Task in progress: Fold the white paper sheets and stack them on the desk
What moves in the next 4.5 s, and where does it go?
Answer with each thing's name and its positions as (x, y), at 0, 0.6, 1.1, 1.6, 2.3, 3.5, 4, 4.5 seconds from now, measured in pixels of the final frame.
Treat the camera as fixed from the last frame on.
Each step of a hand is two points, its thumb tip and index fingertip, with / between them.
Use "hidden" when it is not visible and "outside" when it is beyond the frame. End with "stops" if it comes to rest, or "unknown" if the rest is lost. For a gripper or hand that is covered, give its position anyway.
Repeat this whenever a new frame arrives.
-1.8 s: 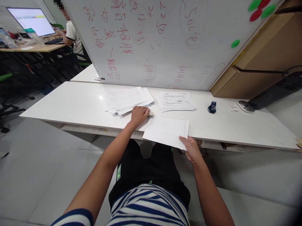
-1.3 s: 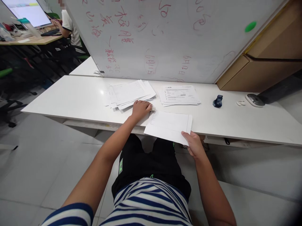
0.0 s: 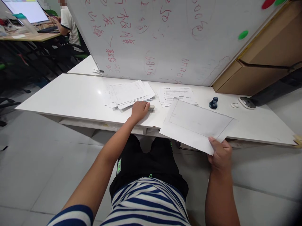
white paper sheets with faint border: (196, 124) (197, 125) (195, 125) (193, 125) (190, 124) (134, 92) stops
left hand: (149, 103)/(149, 107) (149, 104)/(149, 109) (149, 104)/(148, 110) (150, 104)/(148, 109) (149, 109)/(147, 115) (149, 110)/(146, 113) (148, 108)/(146, 111) (156, 101)/(156, 100)
right hand: (209, 136)/(210, 132) (212, 139)/(212, 136) (209, 138)/(211, 134) (208, 138)/(209, 134) (205, 136)/(205, 131) (161, 96)/(162, 85) (174, 101)/(174, 101) (178, 101)/(177, 103)

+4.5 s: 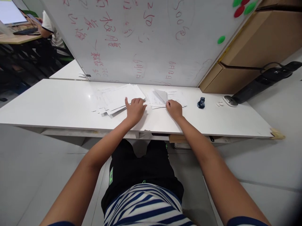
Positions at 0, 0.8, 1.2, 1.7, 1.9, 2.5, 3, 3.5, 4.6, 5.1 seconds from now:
printed white form sheets: (167, 98) (167, 97) (169, 98) (168, 96) (168, 96) (168, 96) (168, 96) (167, 96) (158, 136) (166, 135)
left hand: (146, 104)/(146, 103) (166, 100)/(162, 93) (168, 101)/(168, 92) (166, 102)/(166, 98) (165, 102)/(166, 98) (164, 105)/(165, 100) (164, 104)/(164, 99) (164, 104)/(165, 101) (146, 136)/(148, 137) (143, 136)/(147, 137)
right hand: (169, 102)/(168, 104) (170, 101)/(168, 102) (168, 102)/(169, 105) (167, 101)/(166, 104) (168, 100)/(166, 103) (168, 102)/(166, 104) (168, 102)/(166, 104) (166, 103)/(165, 105) (170, 146)/(176, 138) (179, 143)/(179, 142)

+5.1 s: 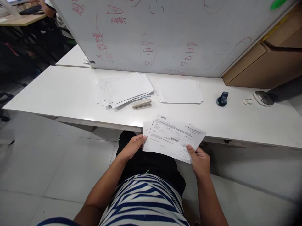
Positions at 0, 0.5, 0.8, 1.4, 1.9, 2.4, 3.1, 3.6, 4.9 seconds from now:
printed white form sheets: (173, 138) (167, 134) (166, 116) (156, 110) (158, 116) (178, 127) (170, 132) (168, 127) (184, 135)
left hand: (147, 136)/(152, 136) (143, 141)/(146, 136) (145, 124)/(145, 117) (139, 114)/(141, 107) (145, 115)/(146, 109) (146, 107)/(145, 99) (146, 102)/(148, 99) (151, 98)/(151, 91) (150, 96)/(149, 90)
right hand: (187, 146)/(187, 143) (180, 143)/(180, 136) (180, 127)/(183, 121) (171, 115)/(174, 105) (166, 119)/(166, 110) (189, 137)/(188, 132) (182, 141)/(179, 135) (178, 135)/(176, 128) (193, 145)/(191, 138)

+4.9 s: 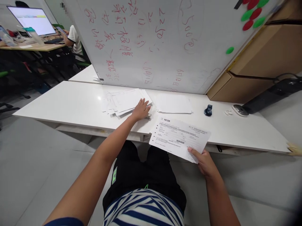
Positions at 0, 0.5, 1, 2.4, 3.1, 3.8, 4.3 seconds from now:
printed white form sheets: (179, 137) (178, 140) (166, 107) (128, 100) stops
blank white paper sheets: (174, 104) (174, 104) hidden (175, 104) (175, 105) (168, 105) (171, 104)
right hand: (188, 147)/(186, 141) (188, 148)/(187, 144) (174, 116)/(176, 109) (173, 111)/(171, 109) (177, 108)/(176, 112) (170, 111)/(170, 113) (170, 111)/(172, 111)

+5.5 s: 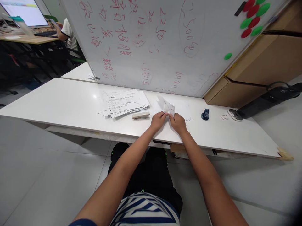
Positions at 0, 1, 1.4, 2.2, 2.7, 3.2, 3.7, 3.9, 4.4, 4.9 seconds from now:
blank white paper sheets: (167, 107) (168, 106) (168, 106) (160, 139) (153, 149) (158, 129) (157, 129) (156, 128) (163, 136) (164, 145)
left hand: (167, 113)/(167, 119) (167, 113)/(165, 119) (168, 113)/(165, 120) (146, 132)/(149, 133) (137, 143)/(139, 144) (143, 128)/(143, 123) (145, 126)/(145, 121) (147, 126)/(147, 122) (148, 123)/(147, 115) (146, 117)/(144, 121)
right hand: (170, 115)/(171, 119) (171, 114)/(171, 119) (171, 114)/(171, 118) (153, 155)/(151, 144) (168, 150)/(167, 145) (173, 134)/(174, 126) (166, 131)/(165, 126) (165, 131)/(164, 129) (171, 147)/(171, 145) (173, 152)/(175, 154)

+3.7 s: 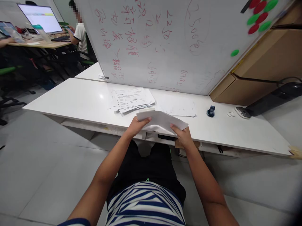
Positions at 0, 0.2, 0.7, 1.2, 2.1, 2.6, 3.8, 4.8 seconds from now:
blank white paper sheets: (162, 122) (161, 121) (167, 129) (169, 139) (163, 133) (162, 132) (157, 130) (157, 129)
left hand: (151, 118)/(151, 114) (153, 119)/(152, 116) (154, 115)/(153, 109) (151, 112)/(149, 116) (155, 108)/(155, 105) (156, 110)/(156, 107) (157, 109)/(156, 109) (145, 102)/(148, 105)
right hand: (170, 124)/(169, 120) (170, 124)/(169, 122) (175, 139)/(176, 138) (177, 144)/(179, 147) (172, 139)/(174, 140) (170, 137)/(172, 138) (166, 135)/(168, 134) (167, 135)/(168, 132)

